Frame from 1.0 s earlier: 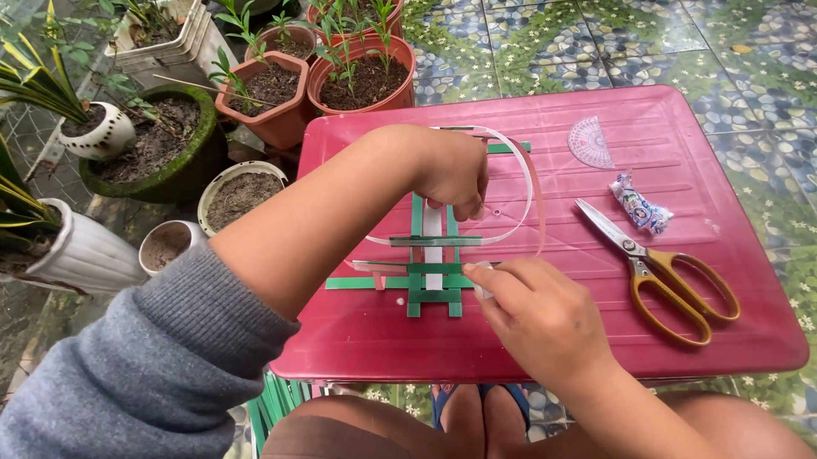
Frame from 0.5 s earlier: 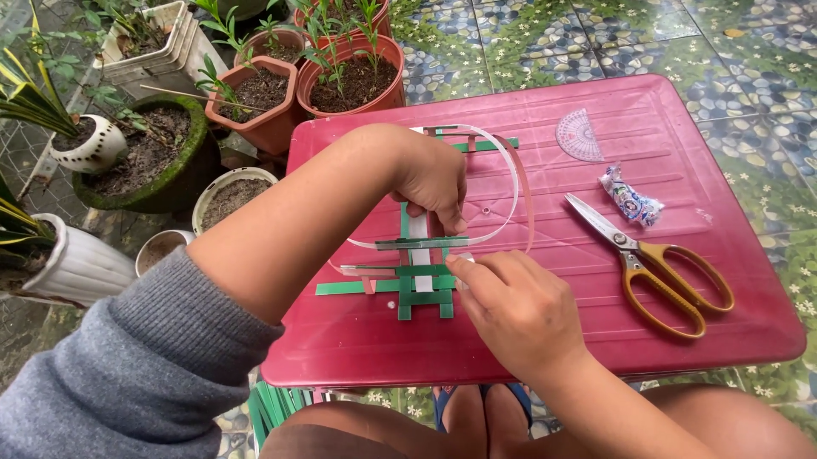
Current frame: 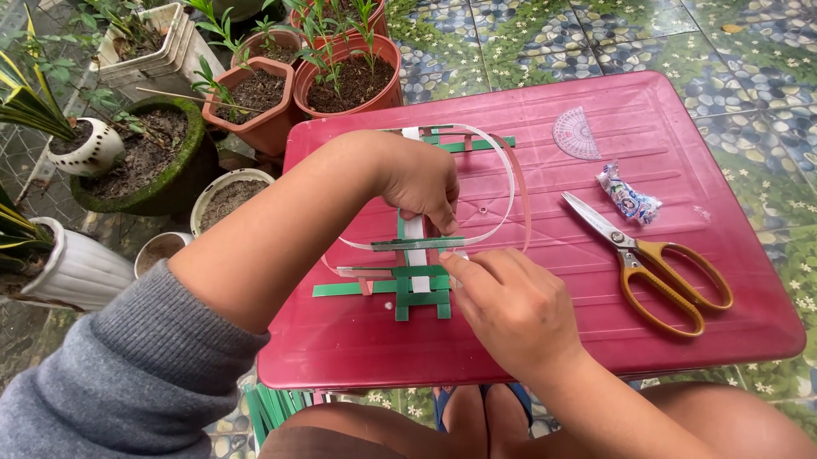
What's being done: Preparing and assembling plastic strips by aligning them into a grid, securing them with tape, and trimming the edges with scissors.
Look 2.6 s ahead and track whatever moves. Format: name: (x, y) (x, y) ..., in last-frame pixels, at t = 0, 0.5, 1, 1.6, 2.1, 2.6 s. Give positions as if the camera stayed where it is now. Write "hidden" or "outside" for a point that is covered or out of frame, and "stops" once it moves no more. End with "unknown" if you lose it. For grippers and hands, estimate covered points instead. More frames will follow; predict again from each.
small white glue tube: (457, 264) (459, 258) (465, 249) stops

